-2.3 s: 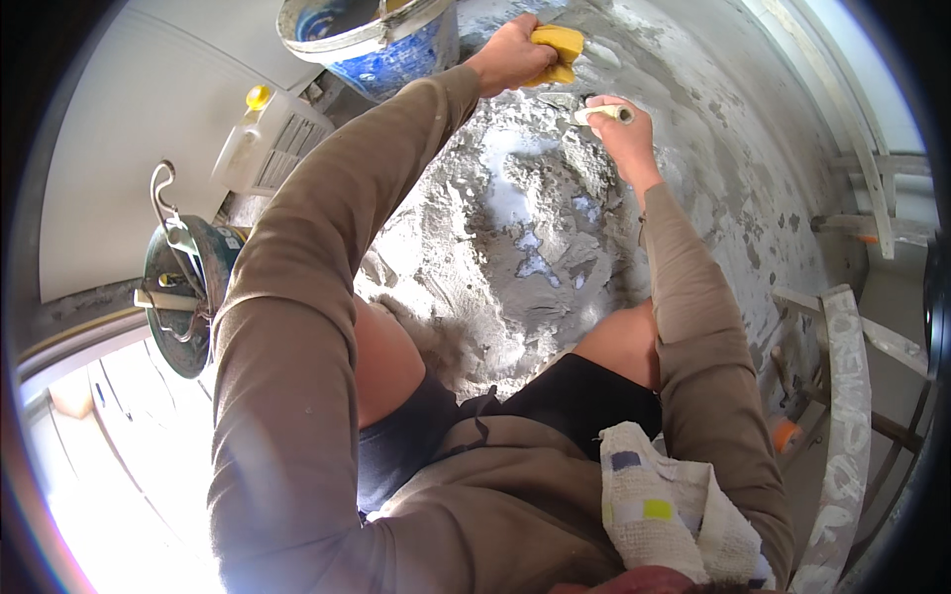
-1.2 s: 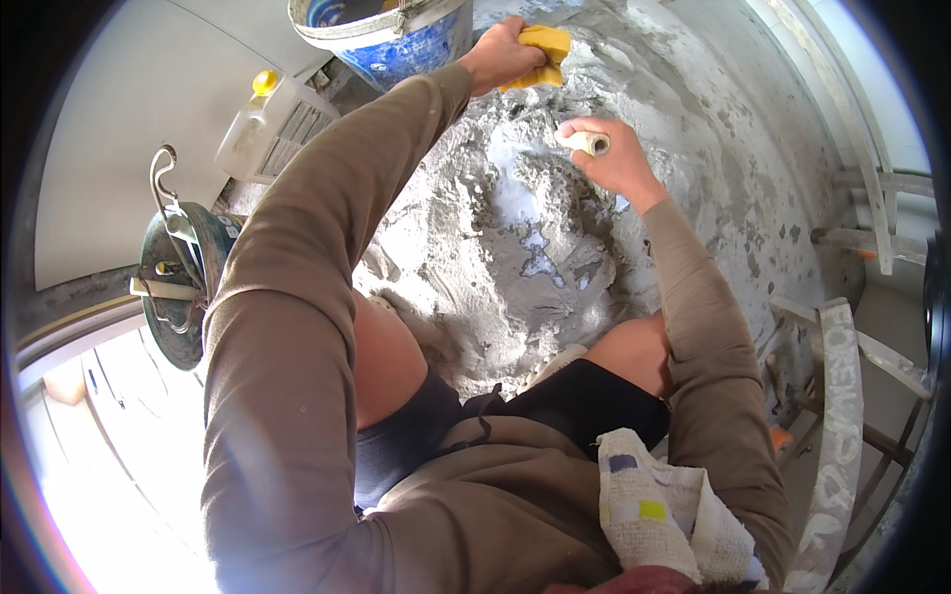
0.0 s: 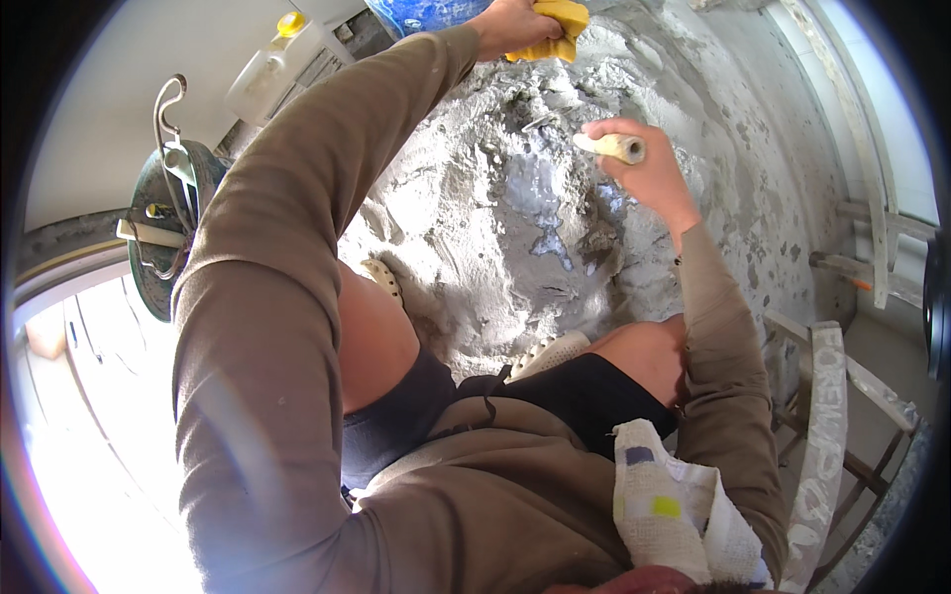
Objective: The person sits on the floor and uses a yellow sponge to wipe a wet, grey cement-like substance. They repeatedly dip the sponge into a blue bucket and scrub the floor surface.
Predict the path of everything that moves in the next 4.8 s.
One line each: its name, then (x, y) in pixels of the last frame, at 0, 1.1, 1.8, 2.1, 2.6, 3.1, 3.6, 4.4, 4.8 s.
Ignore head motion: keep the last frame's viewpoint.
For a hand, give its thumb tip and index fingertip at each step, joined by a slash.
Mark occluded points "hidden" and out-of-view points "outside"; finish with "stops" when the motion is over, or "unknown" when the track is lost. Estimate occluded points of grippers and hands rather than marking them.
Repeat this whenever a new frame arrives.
yellow sponge: (559, 30) (533, 58) (509, 71) (457, 85) (464, 92) (479, 94) (452, 100) (463, 101) (462, 100)
trowel with pale handle: (590, 143) (577, 162) (554, 203) (576, 199) (590, 284) (567, 248) (582, 247) (648, 224) (633, 251)
left hand: (556, 27)/(552, 14) (541, 37)/(537, 29) (521, 53)/(529, 32) (480, 61)/(485, 41) (515, 68)/(520, 49) (509, 77)/(516, 53) (496, 76)/(500, 52) (493, 81)/(499, 56) (486, 80)/(488, 56)
right hand: (601, 158)/(592, 136) (588, 164)/(593, 161) (571, 216)/(566, 212) (589, 195)/(588, 187) (612, 299)/(620, 280) (581, 253)/(586, 236) (605, 250)/(608, 236) (672, 237)/(674, 218) (651, 256)/(659, 242)

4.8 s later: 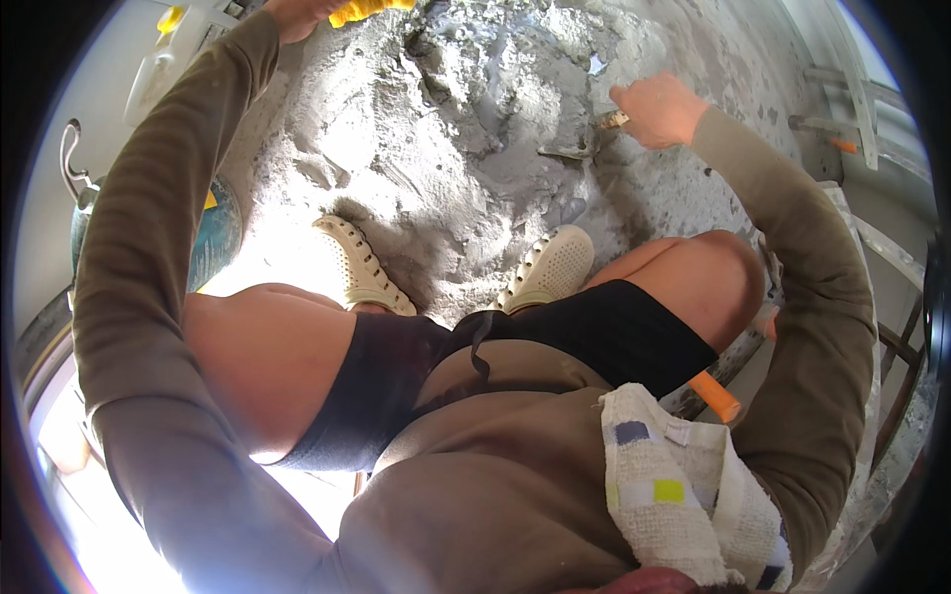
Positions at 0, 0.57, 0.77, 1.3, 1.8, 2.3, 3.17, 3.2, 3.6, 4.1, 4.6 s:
yellow sponge: (367, 9) (336, 25) (371, 14) (376, 5) outside outside outside outside outside outside outside
trowel with pale handle: (608, 123) (596, 77) (614, 73) (629, 67) (600, 22) (652, 38) (675, 52) (678, 59) (671, 61) (628, 93) (643, 45)
left hand: outside outside outside outside outside outside outside outside outside (384, 4)/outside outside
right hand: (630, 124)/(634, 109) (606, 84)/(620, 67) (629, 78)/(640, 63) (648, 76)/(647, 58) (625, 43)/(617, 30) (676, 44)/(669, 35) (698, 53)/(692, 44) (713, 65)/(707, 54) (707, 82)/(707, 71) (638, 117)/(639, 105) (670, 78)/(667, 62)

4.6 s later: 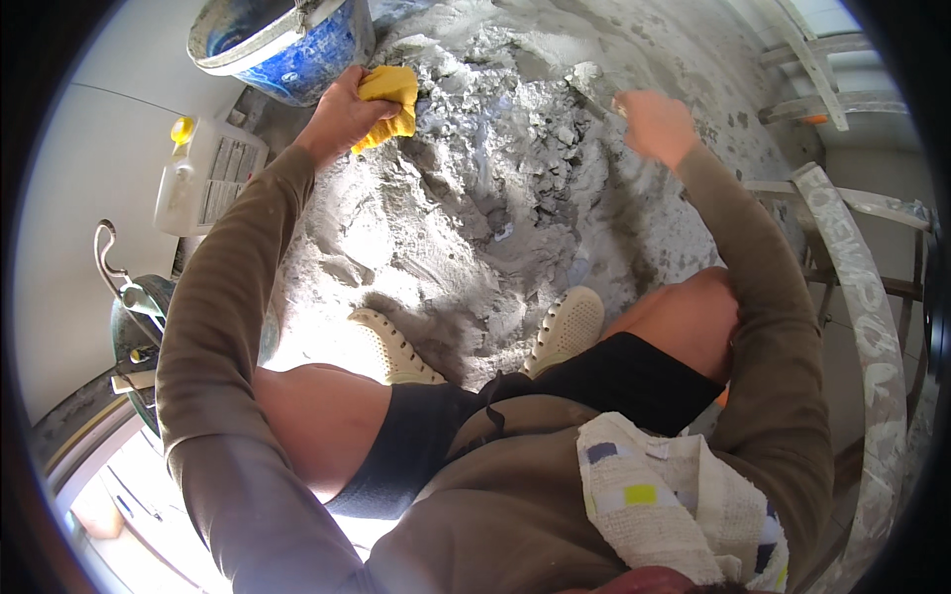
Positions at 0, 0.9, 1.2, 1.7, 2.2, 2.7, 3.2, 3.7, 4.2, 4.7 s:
yellow sponge: (389, 102) (409, 102) (372, 54) (256, 25) (257, 23) (258, 21) outside (605, 33) (564, 23) (470, 28)
trowel with pale handle: (606, 101) (600, 136) (601, 125) (590, 111) stops
left hand: (396, 106)/(384, 85) (413, 107)/(403, 86) (384, 62)/(368, 29) (263, 22)/(247, 13) (275, 52)/(263, 51) (266, 15)/(259, 8) outside (618, 28)/(604, 14) (571, 18)/(566, 4) (475, 24)/(472, 10)
right hand: (636, 126)/(631, 111) (617, 162)/(613, 146) (626, 135)/(616, 122) (607, 113)/(606, 109) (611, 123)/(611, 115) (609, 128)/(605, 116) (608, 122)/(605, 113) (612, 126)/(607, 113) (609, 120)/(606, 111) (604, 114)/(603, 110)

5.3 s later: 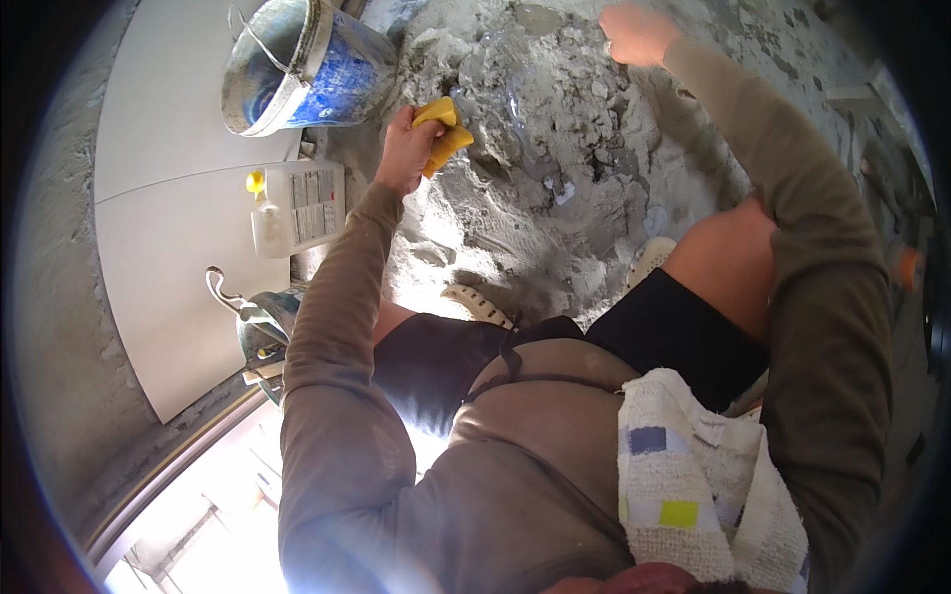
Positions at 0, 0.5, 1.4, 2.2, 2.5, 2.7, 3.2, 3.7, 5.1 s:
yellow sponge: (444, 132) (530, 161) (592, 78) (540, 14) (411, 43) (225, 85) (316, 66) (301, 67) outside
left hand: (441, 126)/(437, 116) (544, 148)/(540, 146) (601, 57)/(599, 52) outside (409, 22)/(415, 8) (209, 75)/(225, 62) (304, 97)/(299, 97) (299, 79)/(298, 78) outside
right hand: (617, 50)/(623, 43) (614, 48)/(618, 39) (606, 35)/(611, 30) (609, 41)/(618, 32) (627, 42)/(634, 38) (625, 44)/(631, 40) (616, 46)/(617, 36) (618, 40)/(617, 33) (638, 48)/(635, 38)

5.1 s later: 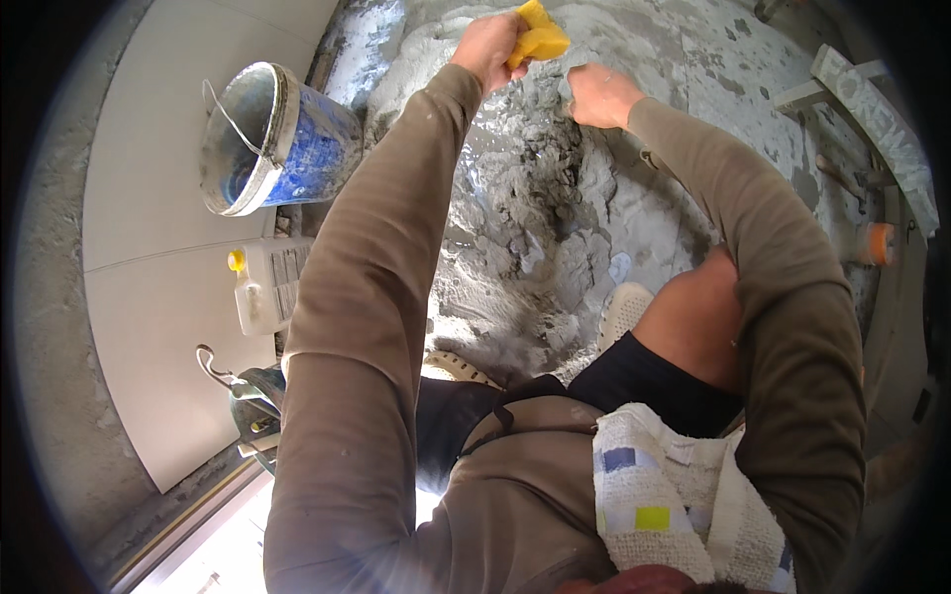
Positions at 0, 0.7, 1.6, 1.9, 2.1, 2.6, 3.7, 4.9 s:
yellow sponge: (539, 37) (581, 55) (336, 66) (217, 160) (269, 148) hidden (530, 170) (393, 184)
trowel with pale handle: (569, 108) hidden hidden (537, 115) (541, 109) (548, 109) hidden hidden
left hand: (525, 23)/(531, 30) (577, 37)/(579, 47) (307, 62)/(321, 49) (204, 156)/(208, 161) (270, 157)/(262, 156) (248, 171)/(257, 158) (521, 165)/(528, 157) (395, 167)/(403, 177)
right hand: (584, 102)/(581, 92) (533, 167)/(532, 164) (542, 142)/(543, 141) (551, 111)/(546, 100) (551, 100)/(549, 91) (562, 108)/(570, 98) (543, 87)/(547, 83) (532, 89)/(539, 78)

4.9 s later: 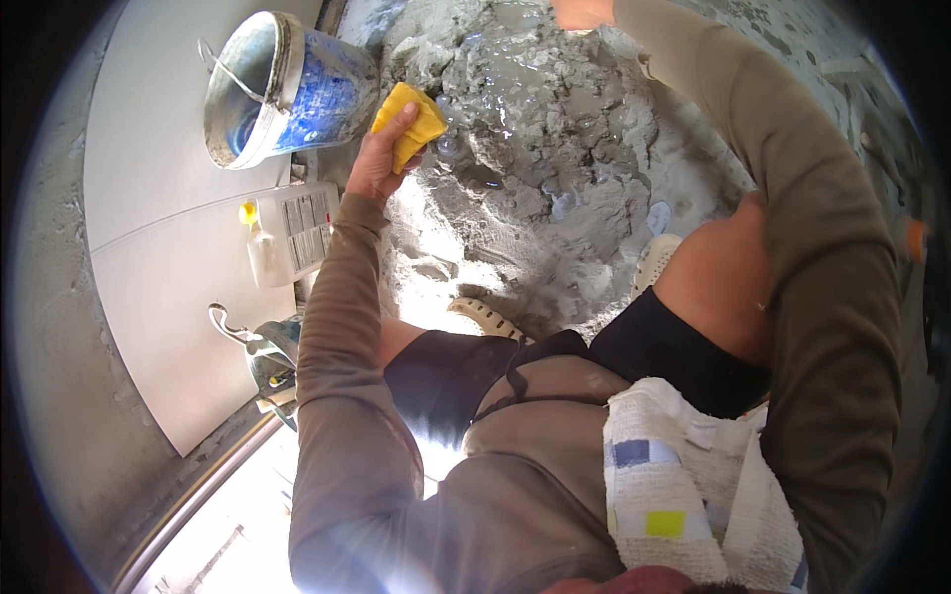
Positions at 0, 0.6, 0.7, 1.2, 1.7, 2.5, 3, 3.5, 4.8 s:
yellow sponge: (410, 123) (400, 70) (396, 55) (420, 0) (426, 10) (457, 89) (234, 117) hidden (480, 105)
left hand: (411, 105)/(421, 116) (385, 56)/(401, 61) (382, 39)/(397, 42) outside outside (458, 82)/(450, 72) (239, 104)/(214, 113) (300, 108)/(296, 107) (481, 104)/(472, 96)
right hand: (562, 24)/(568, 13) (595, 28)/(597, 18) (594, 28)/(595, 18) (585, 27)/(588, 20) (578, 19)/(578, 14) (576, 23)/(571, 18) (582, 31)/(591, 17) (586, 27)/(588, 18) (606, 40)/(626, 37)

